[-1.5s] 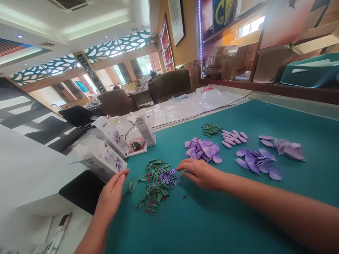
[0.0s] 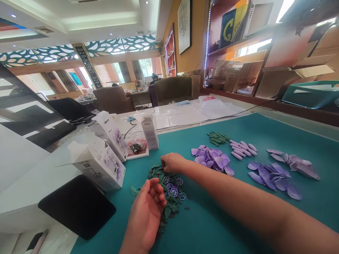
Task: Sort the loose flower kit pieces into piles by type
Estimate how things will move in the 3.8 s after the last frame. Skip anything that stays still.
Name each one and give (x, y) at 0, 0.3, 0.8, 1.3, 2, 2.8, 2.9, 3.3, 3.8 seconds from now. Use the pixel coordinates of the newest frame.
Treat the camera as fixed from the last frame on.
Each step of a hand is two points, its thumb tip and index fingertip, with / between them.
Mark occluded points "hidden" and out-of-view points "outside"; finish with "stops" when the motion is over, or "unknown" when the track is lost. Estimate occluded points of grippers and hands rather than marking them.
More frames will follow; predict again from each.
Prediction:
bunch of green leaves: hidden hidden (152, 191) (151, 193) (135, 191) (124, 193) (125, 193) (133, 192) (118, 194)
left hand: (149, 182)/(156, 180) (147, 182)/(153, 180) (145, 182)/(152, 175) (146, 184)/(151, 178) (126, 182)/(134, 176) (118, 182)/(124, 176) (118, 182)/(125, 177) (123, 182)/(132, 177) (115, 182)/(116, 181)
right hand: (167, 170)/(163, 167) (167, 171)/(164, 167) (157, 164)/(153, 166) (163, 171)/(157, 171) (150, 168)/(147, 171) (150, 191)/(152, 194) (152, 190)/(153, 192) (149, 172)/(146, 172) (143, 184)/(142, 187)

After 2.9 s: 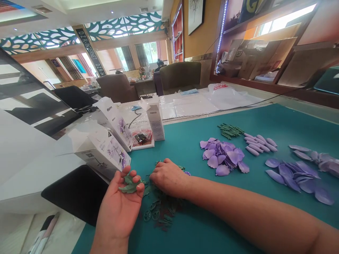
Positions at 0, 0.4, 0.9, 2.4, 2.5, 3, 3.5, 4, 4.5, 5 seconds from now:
bunch of green leaves: (130, 186) (138, 185) (122, 186) (123, 184) (124, 185) (126, 184) (136, 184) (135, 186) (138, 186) (140, 186)
left hand: (122, 174)/(129, 169) (128, 173)/(137, 169) (119, 174)/(119, 173) (122, 173)/(123, 171) (122, 174)/(123, 172) (121, 174)/(125, 172) (121, 173)/(136, 170) (133, 172)/(135, 171) (138, 173)/(139, 171) (138, 172)/(141, 172)
right hand: (158, 182)/(158, 184) (155, 165)/(151, 164) (148, 176)/(147, 179) (150, 184)/(153, 183) (150, 190)/(155, 185) (154, 186)/(154, 187) (148, 170)/(150, 170) (171, 159)/(167, 160) (174, 167)/(169, 169) (173, 164)/(169, 167)

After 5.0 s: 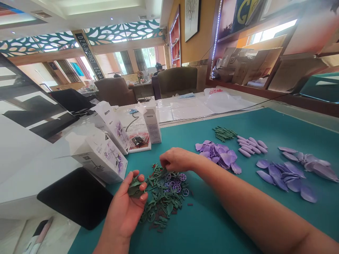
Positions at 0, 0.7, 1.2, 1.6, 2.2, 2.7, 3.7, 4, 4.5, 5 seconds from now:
bunch of green leaves: (136, 188) (137, 188) (139, 187) (140, 187) (141, 189) (129, 186) (132, 186) (133, 186) (151, 189) (137, 184)
left hand: (134, 174)/(137, 173) (138, 174)/(138, 175) (139, 174)/(139, 175) (139, 174)/(140, 175) (138, 173)/(141, 172) (129, 174)/(126, 175) (133, 173)/(130, 175) (133, 173)/(131, 174) (151, 174)/(151, 178) (137, 176)/(135, 176)
right hand: (169, 166)/(165, 169) (168, 161)/(164, 163) (175, 173)/(172, 169) (175, 166)/(173, 166) (144, 177)/(146, 177) (163, 197)/(159, 202) (162, 213)/(158, 213) (156, 185)/(155, 183) (152, 175)/(155, 172) (163, 209)/(164, 202)

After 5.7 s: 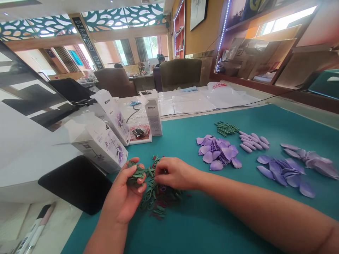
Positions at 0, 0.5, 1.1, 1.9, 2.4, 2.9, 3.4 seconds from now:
bunch of green leaves: (136, 175) (152, 177) (138, 173) (127, 172) (124, 173) (123, 173) (130, 172)
mixed pile of small green, purple and red pieces: (160, 192) (160, 192) (160, 192) (160, 192) (159, 188) (159, 188) (156, 184)
left hand: (138, 168)/(136, 160) (153, 168)/(152, 166) (145, 166)/(142, 164) (130, 164)/(129, 161) (127, 164)/(126, 161) (124, 163)/(123, 161) (134, 164)/(133, 160)
right hand: (157, 180)/(158, 182) (155, 161)/(158, 163) (168, 164)/(164, 157) (180, 184)/(180, 176) (182, 195)/(182, 191) (154, 158)/(151, 155) (153, 166)/(149, 162)

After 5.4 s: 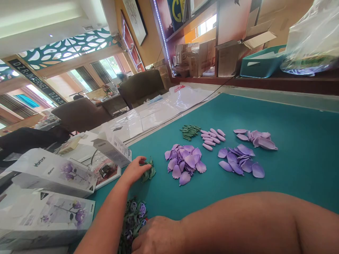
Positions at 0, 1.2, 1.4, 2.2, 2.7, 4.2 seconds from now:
left hand: (150, 163)/(148, 160) (120, 186)/(120, 190) (103, 217)/(106, 219) (105, 233)/(116, 222) (103, 235)/(111, 227) outside

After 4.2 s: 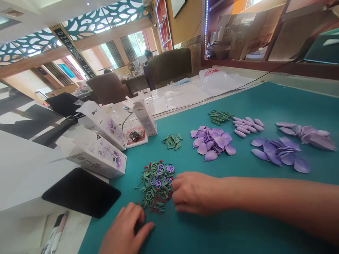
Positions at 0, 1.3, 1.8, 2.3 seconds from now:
mixed pile of small green, purple and red pieces: (157, 184) (159, 183) (161, 182) (165, 180)
right hand: (175, 208)/(182, 204) (146, 173)/(147, 169) (204, 187)/(195, 181) (209, 196)/(202, 193)

